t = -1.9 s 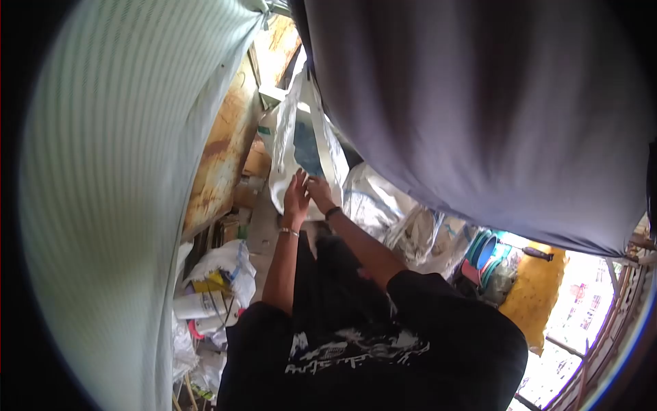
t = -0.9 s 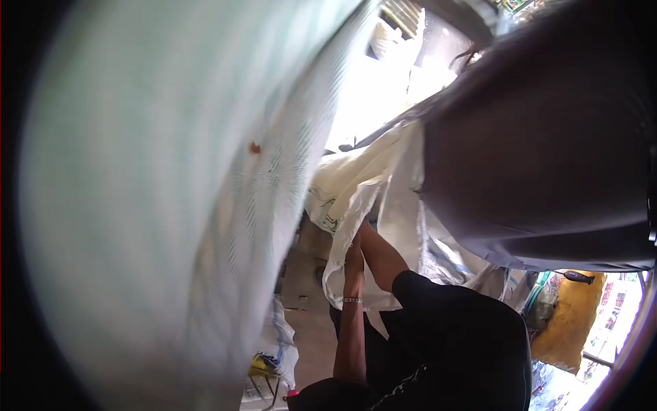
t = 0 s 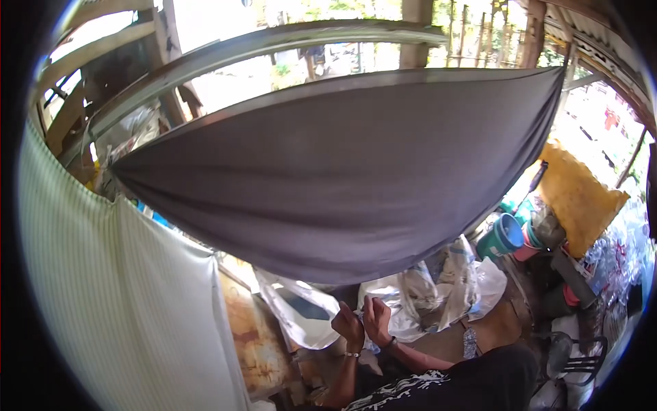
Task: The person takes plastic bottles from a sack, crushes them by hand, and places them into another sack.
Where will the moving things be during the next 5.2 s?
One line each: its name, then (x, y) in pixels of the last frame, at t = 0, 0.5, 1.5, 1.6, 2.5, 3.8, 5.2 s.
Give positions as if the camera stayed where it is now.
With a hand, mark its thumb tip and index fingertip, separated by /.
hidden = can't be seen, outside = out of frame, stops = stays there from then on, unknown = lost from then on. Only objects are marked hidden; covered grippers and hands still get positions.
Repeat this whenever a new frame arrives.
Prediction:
clear crushed plastic bottle: (359, 314) (472, 279) (478, 255) (471, 256) (460, 261) (506, 247) (475, 284)
left hand: (341, 303)/(351, 316) (462, 290)/(458, 294) (471, 279)/(472, 288) (459, 277)/(466, 288) (446, 281)/(454, 292) (508, 255)/(505, 255) (469, 283)/(468, 296)
right hand: (366, 300)/(368, 308) (491, 255)/(481, 266) (494, 269)/(482, 284) (490, 269)/(480, 288) (481, 273)/(469, 289) (513, 241)/(510, 246) (486, 274)/(480, 285)

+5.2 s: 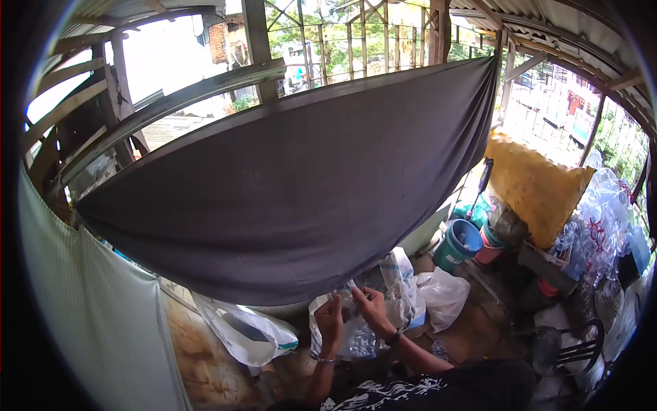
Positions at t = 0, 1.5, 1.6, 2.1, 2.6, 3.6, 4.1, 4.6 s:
clear crushed plastic bottle: (346, 299) (375, 251) (366, 254) (360, 264) (339, 291) (369, 277) (382, 266) (399, 268)
left hand: (336, 297)/(343, 311) (379, 277)/(376, 281) (378, 278)/(374, 279) (356, 286)/(362, 299) (323, 294)/(333, 297) (348, 266)/(360, 280) (356, 248)/(364, 246) (375, 253)/(381, 271)
right hand: (357, 288)/(355, 299) (404, 263)/(404, 276) (396, 270)/(397, 275) (387, 273)/(378, 293) (361, 294)/(358, 299) (379, 259)/(378, 274) (384, 265)/(388, 251) (398, 240)/(400, 251)

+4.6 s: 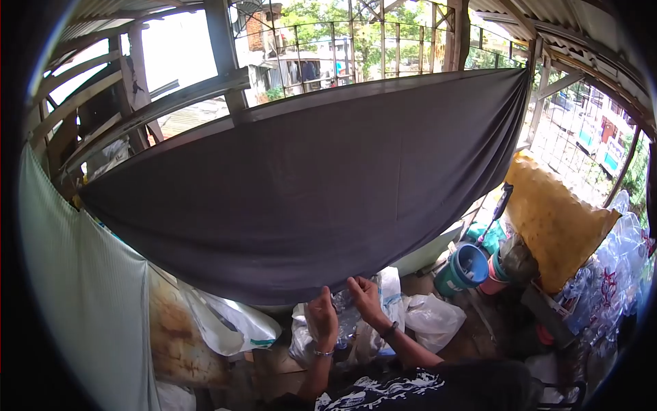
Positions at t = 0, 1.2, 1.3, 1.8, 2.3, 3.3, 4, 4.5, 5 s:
clear crushed plastic bottle: (344, 310) (291, 296) (287, 299) (247, 298) (289, 291) (345, 281) (349, 299) (308, 317) (284, 336)
left hand: (321, 288)/(327, 307) (287, 315)/(296, 324) (281, 315)/(294, 326) (266, 322)/(276, 319) (286, 315)/(294, 325) (334, 298)/(335, 302) (322, 304)/(318, 301) (293, 322)/(301, 327) (277, 319)/(289, 325)
right hand: (349, 281)/(350, 292) (307, 313)/(306, 328) (303, 315)/(302, 331) (269, 326)/(274, 322) (314, 314)/(308, 328) (368, 289)/(361, 294) (379, 287)/(370, 306) (328, 308)/(320, 319) (284, 332)/(296, 343)

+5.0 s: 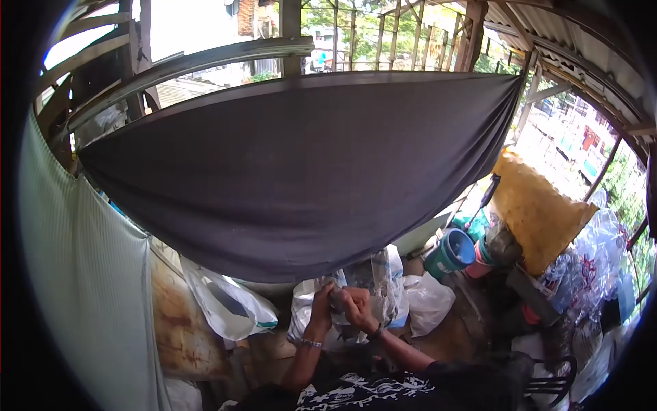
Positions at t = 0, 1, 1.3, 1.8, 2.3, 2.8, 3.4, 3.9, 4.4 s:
clear crushed plastic bottle: (338, 297) (376, 271) (393, 258) (376, 257) (369, 248) (337, 249) (327, 270) (330, 264) (371, 251)
left hand: (325, 281)/(336, 288) (361, 268)/(362, 281) (385, 264)/(380, 270) (362, 261)/(364, 267) (358, 269)/(360, 276) (339, 272)/(336, 276) (322, 290)/(323, 298) (321, 275)/(334, 284) (356, 261)/(358, 267)
right hand: (347, 288)/(354, 300) (392, 262)/(388, 281) (416, 240)/(409, 258) (403, 251)/(395, 271) (394, 260)/(385, 275) (359, 271)/(361, 276) (346, 283)/(343, 288) (355, 275)/(352, 283) (394, 261)/(387, 270)

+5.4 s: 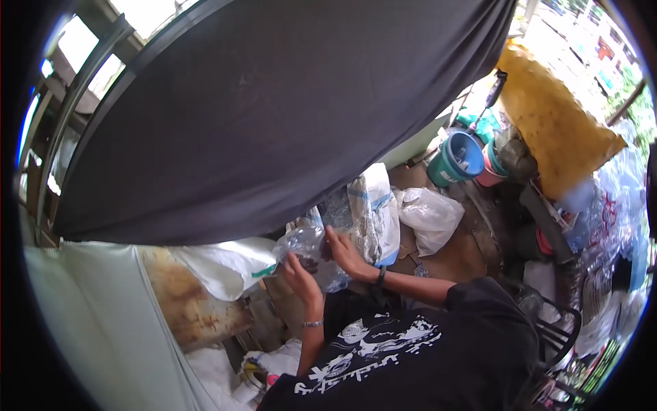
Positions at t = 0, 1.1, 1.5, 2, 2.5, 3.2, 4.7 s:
clear crushed plastic bottle: (304, 247) (284, 264) (277, 268) (301, 265) (325, 223) (312, 233) (231, 233)
left hand: (289, 254)/(296, 251) (271, 274)/(281, 277) (264, 270)/(270, 265) (272, 235)/(290, 244) (295, 214)/(309, 213) (284, 222)/(298, 236) (225, 249)/(251, 250)
right hand: (329, 228)/(325, 247) (305, 255)/(301, 273) (287, 262)/(292, 257) (311, 243)/(309, 245) (327, 214)/(336, 203) (316, 216)/(318, 225) (251, 255)/(259, 272)

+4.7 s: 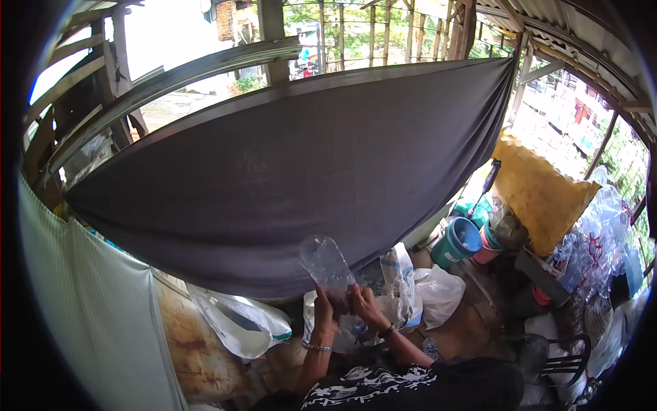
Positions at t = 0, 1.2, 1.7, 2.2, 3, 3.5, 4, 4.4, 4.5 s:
clear crushed plastic bottle: (326, 267) (395, 239) (397, 244) (369, 264) (342, 290) (359, 285) (395, 280) (411, 265) (412, 267)
left hand: (313, 283)/(338, 286) (395, 260)/(401, 275) (397, 264)/(395, 274) (361, 292)/(361, 300) (327, 297)/(339, 304) (347, 288)/(343, 278) (376, 271)/(379, 283) (402, 247)/(402, 248) (398, 247)/(400, 246)
right hand: (354, 283)/(352, 302) (428, 243)/(422, 264) (416, 257)/(412, 277) (385, 276)/(374, 290) (365, 292)/(357, 299) (384, 275)/(375, 292) (409, 246)/(402, 266) (416, 269)/(404, 255) (414, 268)/(415, 254)

